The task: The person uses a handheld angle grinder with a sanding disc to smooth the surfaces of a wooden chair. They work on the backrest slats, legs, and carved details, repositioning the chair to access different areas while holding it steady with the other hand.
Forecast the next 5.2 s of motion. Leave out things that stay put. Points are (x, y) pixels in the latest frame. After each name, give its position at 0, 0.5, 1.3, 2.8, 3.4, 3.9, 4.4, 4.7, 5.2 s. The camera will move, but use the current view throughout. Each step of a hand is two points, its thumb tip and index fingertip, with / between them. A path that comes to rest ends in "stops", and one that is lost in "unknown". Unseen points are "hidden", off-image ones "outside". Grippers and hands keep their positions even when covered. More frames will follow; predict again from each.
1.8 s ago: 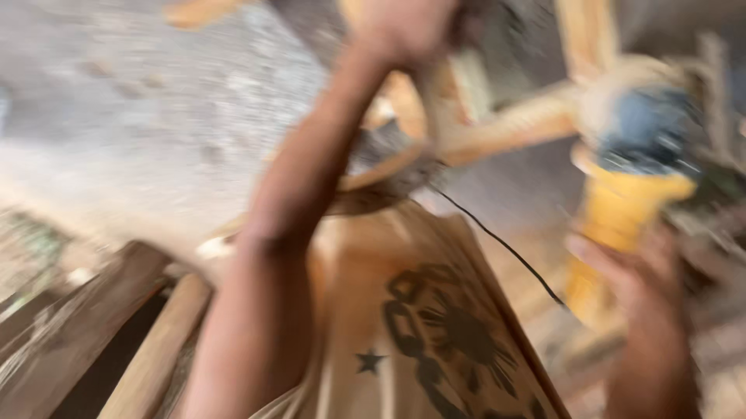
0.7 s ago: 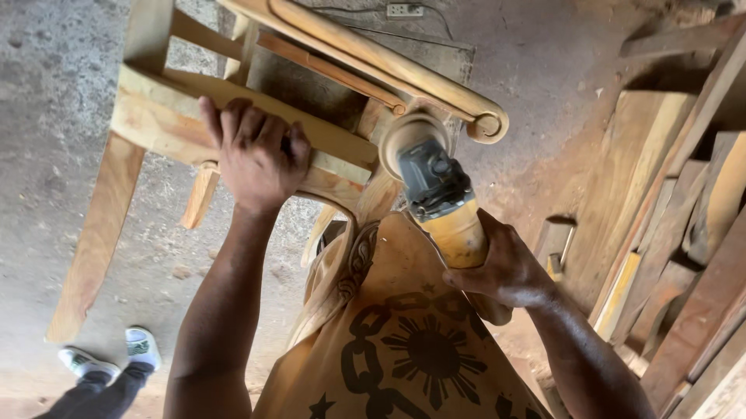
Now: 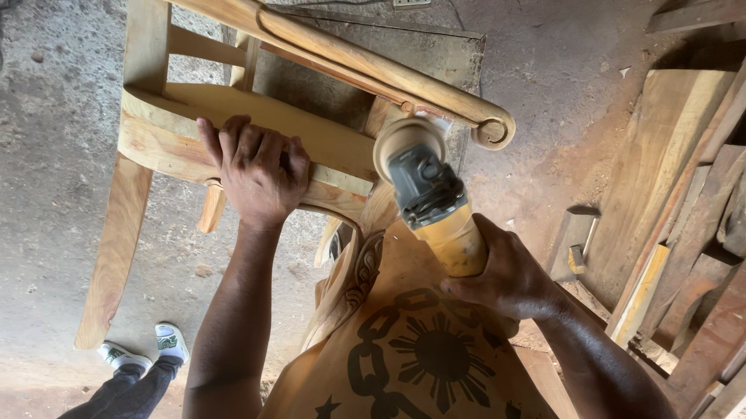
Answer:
yellow angle grinder: (438, 215) (439, 205) (453, 214) (437, 219) (458, 223) (459, 224) (453, 220) (452, 214) (446, 205)
carved wooden chair: (274, 140) (275, 135) (276, 131) (276, 133) (278, 132) (276, 133) (264, 138) (259, 138) (256, 135)
right hand: (447, 283)/(452, 233) (442, 280)/(447, 229) (468, 292)/(463, 244) (448, 277)/(449, 232) (464, 285)/(464, 239) (464, 285)/(465, 238) (456, 284)/(459, 238) (451, 284)/(454, 239) (444, 281)/(448, 242)

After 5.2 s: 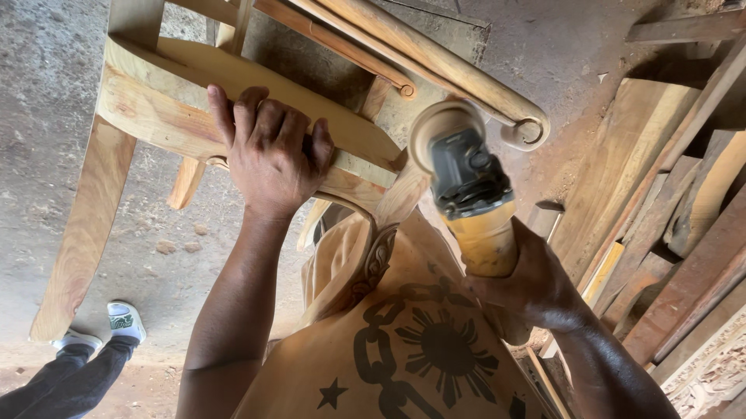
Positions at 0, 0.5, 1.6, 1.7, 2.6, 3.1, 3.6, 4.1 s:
yellow angle grinder: (474, 204) (492, 238) (590, 244) (586, 245) (529, 218) (505, 189) stops
carved wooden chair: (274, 111) (275, 122) (359, 210) (359, 210) (359, 210) (361, 183) stops
left hand: (315, 121)/(302, 121) (315, 119)/(302, 118) (505, 294)/(543, 295) (499, 302)/(535, 297) (412, 277)/(419, 259) (343, 248)/(342, 227) (338, 256)/(340, 232) (335, 255)/(340, 230)
right hand: (470, 281)/(471, 240) (483, 301)/(483, 272) (562, 277)/(554, 251) (558, 283)/(548, 257) (529, 269)/(516, 244) (540, 237)/(518, 218) (532, 234)/(514, 216) (533, 238)/(513, 218)

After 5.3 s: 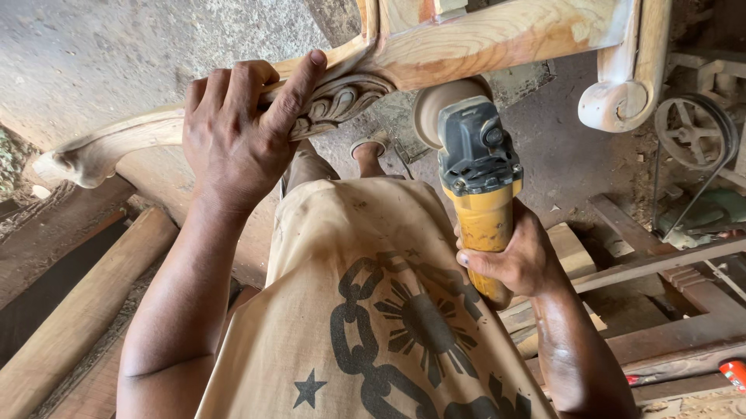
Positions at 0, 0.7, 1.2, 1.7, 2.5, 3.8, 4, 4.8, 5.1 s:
yellow angle grinder: (480, 189) (464, 184) (464, 208) (550, 249) (525, 272) (383, 159) (382, 151) (407, 168) (402, 169)
carved wooden chair: (379, 44) (385, 53) (387, 58) (396, 49) outside outside outside outside outside
left hand: (291, 103)/(309, 61) (314, 113)/(315, 67) (311, 112)/(318, 74) (445, 246)/(482, 242) (277, 181)/(289, 99) (284, 186)/(315, 97) (265, 160)/(302, 86) (225, 279)/(278, 258) (242, 144)/(270, 88)
right hand: (466, 258)/(463, 232) (449, 243)/(450, 225) (446, 256)/(448, 235) (517, 268)/(520, 242) (467, 302)/(484, 233) (368, 204)/(354, 121) (350, 201)/(356, 118) (385, 229)/(381, 145) (388, 239)/(377, 144)

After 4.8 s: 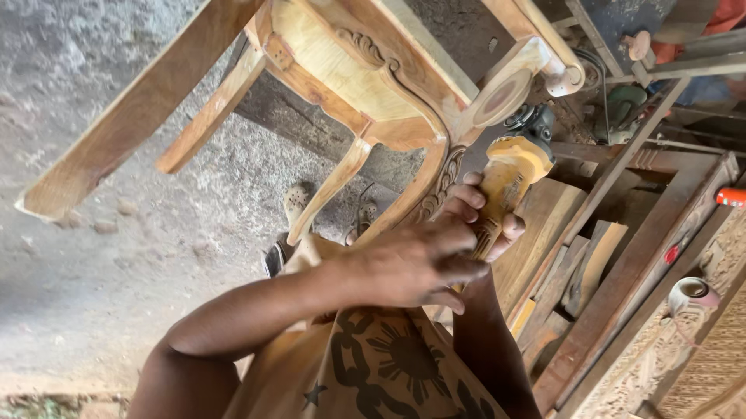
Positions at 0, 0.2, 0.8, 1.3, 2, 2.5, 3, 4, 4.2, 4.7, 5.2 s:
yellow angle grinder: (507, 180) (501, 184) (489, 177) (467, 161) (492, 177) (483, 166) (491, 184) (533, 168) (532, 203) (526, 222) (511, 192)
left hand: (455, 293)/(469, 267) (405, 225)/(393, 191) (401, 244)/(389, 197) (399, 244)/(388, 196) (403, 244)/(389, 195) (401, 246)/(390, 198) (404, 246)/(390, 199) (406, 245)/(397, 197) (478, 307)/(496, 281) (441, 264)/(448, 232) (401, 261)/(397, 213)
right hand: (510, 217)/(473, 182) (517, 220)/(479, 180) (502, 209)/(465, 173) (466, 197)/(438, 165) (506, 207)/(468, 171) (481, 200)/(452, 166) (514, 221)/(476, 184) (507, 203)/(490, 176) (508, 240)/(493, 208) (530, 253)/(500, 219) (525, 219)/(493, 187)

